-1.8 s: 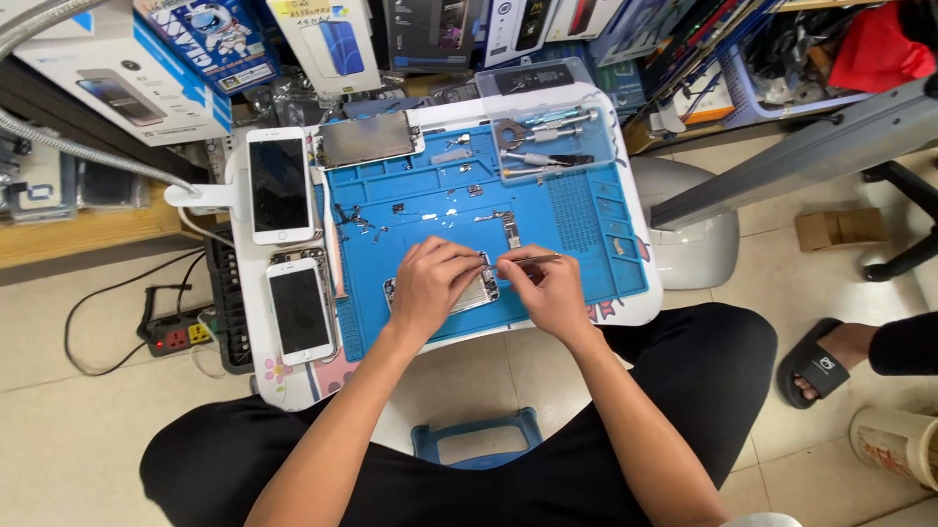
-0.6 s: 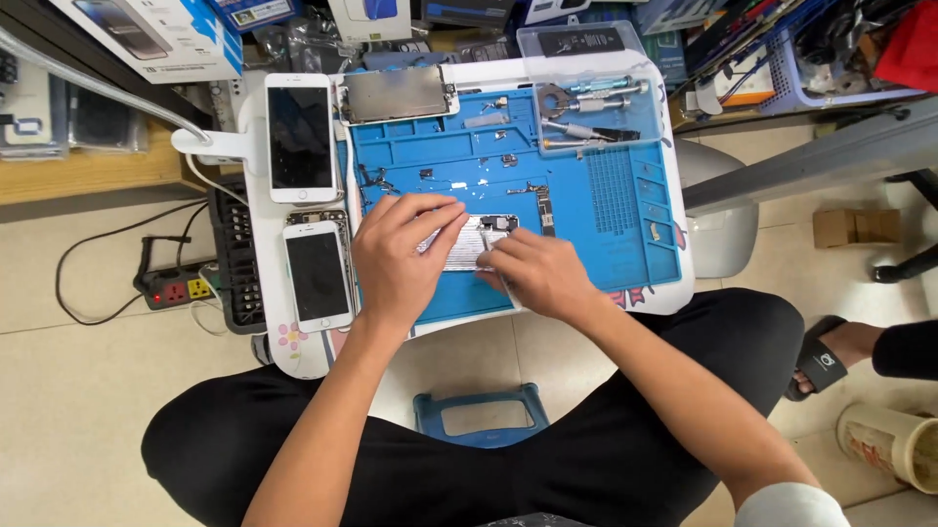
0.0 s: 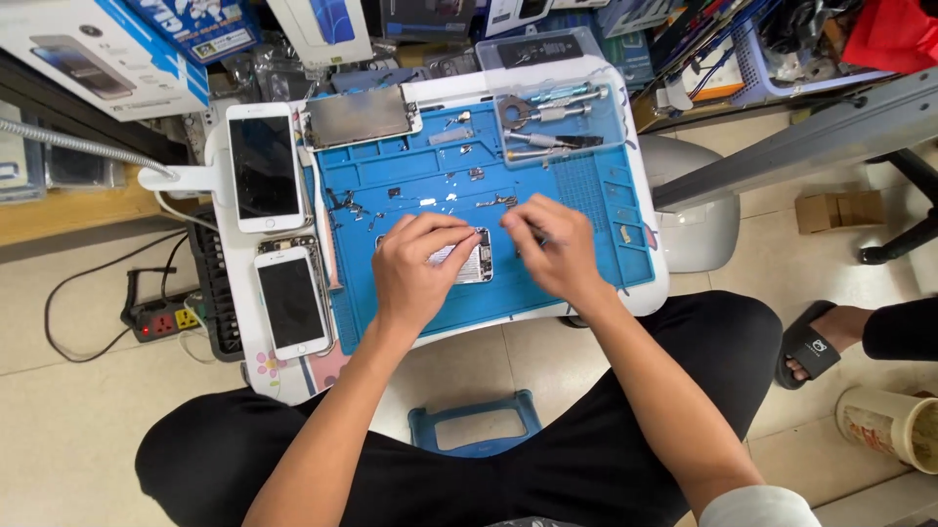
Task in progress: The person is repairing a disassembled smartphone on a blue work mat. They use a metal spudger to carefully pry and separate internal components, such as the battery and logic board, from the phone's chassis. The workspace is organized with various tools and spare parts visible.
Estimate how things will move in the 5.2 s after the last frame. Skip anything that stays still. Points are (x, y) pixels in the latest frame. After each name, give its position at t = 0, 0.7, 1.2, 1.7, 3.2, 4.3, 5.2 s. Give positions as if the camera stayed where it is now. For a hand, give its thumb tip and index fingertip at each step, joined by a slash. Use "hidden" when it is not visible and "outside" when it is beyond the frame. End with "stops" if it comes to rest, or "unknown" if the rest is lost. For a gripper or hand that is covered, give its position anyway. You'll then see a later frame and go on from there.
curved metal tweezers: (533, 230) (558, 206) (527, 285) (773, 260) (564, 235) (554, 218) (544, 204)
left hand: (473, 233)/(477, 231) (460, 249)/(462, 243) (462, 259)/(466, 257) (454, 255)/(457, 251) (474, 260)/(474, 256) (481, 249)/(482, 248) (457, 234)/(462, 232)
right hand: (505, 212)/(503, 229) (547, 176)/(520, 203) (500, 268)/(505, 300) (787, 211)/(695, 245) (513, 230)/(519, 235) (527, 225)/(516, 232) (504, 217)/(499, 216)

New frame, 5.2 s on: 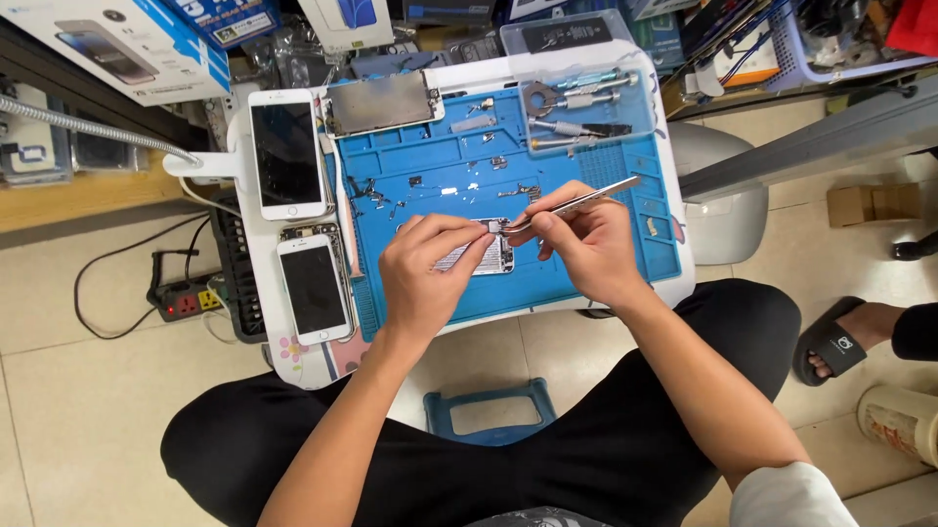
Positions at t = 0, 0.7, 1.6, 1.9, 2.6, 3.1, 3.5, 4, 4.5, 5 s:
curved metal tweezers: (575, 203) (564, 232) (562, 233) (569, 227) (538, 234) stops
left hand: (483, 233)/(488, 231) (490, 237)/(497, 233) (500, 244)/(504, 235) (487, 249)/(490, 242) (491, 230)/(492, 234) (492, 230)/(493, 234) (494, 231)/(493, 234) (490, 232)/(489, 238) stops
right hand: (532, 217)/(527, 215) (516, 235)/(515, 233) (518, 237)/(513, 236) (536, 231)/(531, 233) (516, 236)/(513, 235) stops

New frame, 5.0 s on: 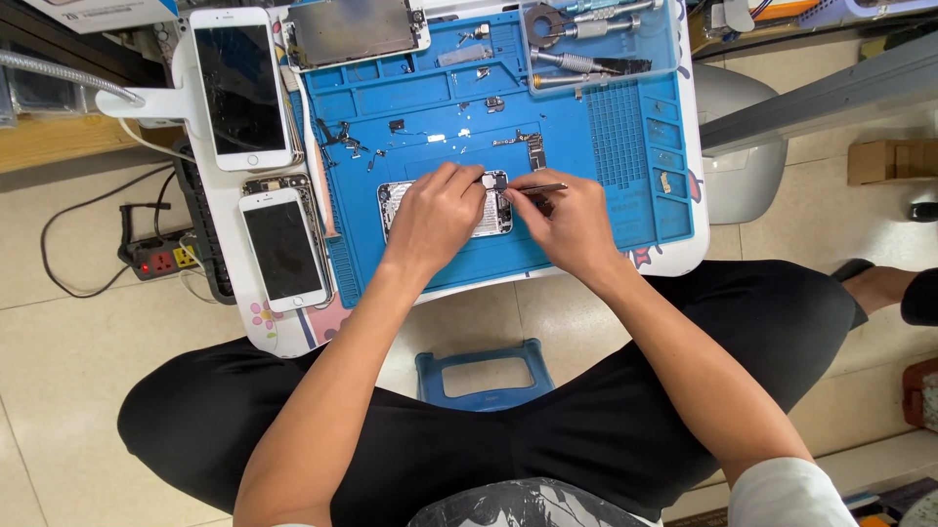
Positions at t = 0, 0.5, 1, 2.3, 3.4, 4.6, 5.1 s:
curved metal tweezers: (532, 187) (532, 189) (529, 192) (536, 191) (523, 204) (542, 182) (550, 194)
opened smartphone chassis: (446, 206) (444, 207) (444, 206) (443, 206) (446, 215) (450, 218) (455, 230)

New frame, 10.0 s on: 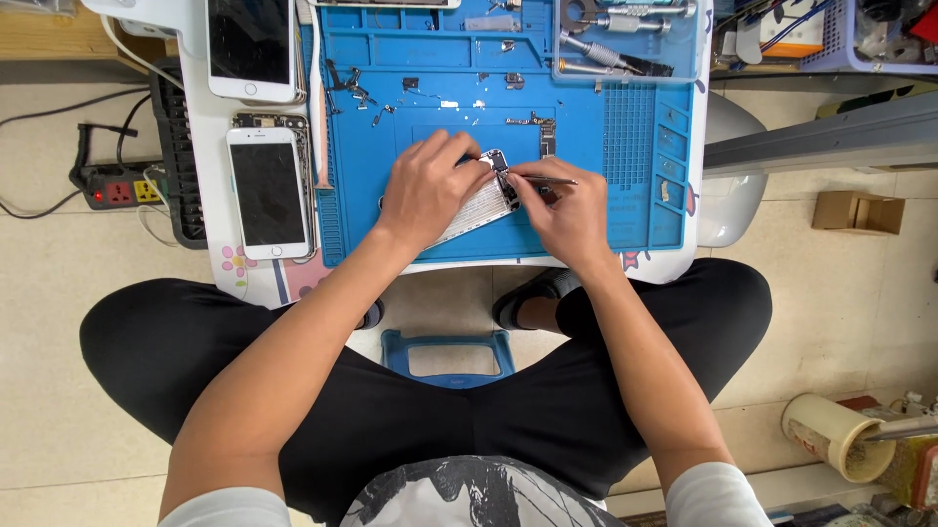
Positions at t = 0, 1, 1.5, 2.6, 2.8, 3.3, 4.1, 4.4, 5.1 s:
curved metal tweezers: (539, 179) (542, 179) (541, 180) (541, 179) (545, 177) (568, 190) (511, 171) stops
right hand: (514, 174)/(507, 172) (515, 172)/(508, 173) (514, 174)/(507, 174) (515, 172)/(510, 174) (516, 172)/(511, 174) (547, 170)/(526, 168) (498, 166)/(491, 160) (498, 166)/(491, 160) (490, 170)/(489, 156)

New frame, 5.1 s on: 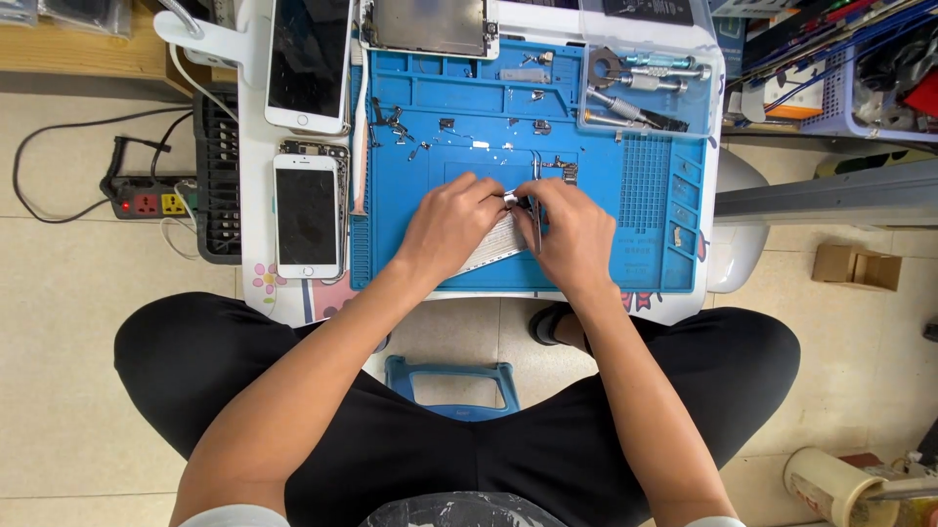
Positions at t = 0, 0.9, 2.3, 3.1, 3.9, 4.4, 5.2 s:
curved metal tweezers: (536, 205) (531, 217) (616, 208) (575, 216) (563, 230) (556, 238) (556, 234)
right hand: (517, 206)/(517, 193) (520, 211)/(520, 206) (600, 187)/(573, 187) (553, 210)/(550, 206) (544, 220)/(533, 221) stops

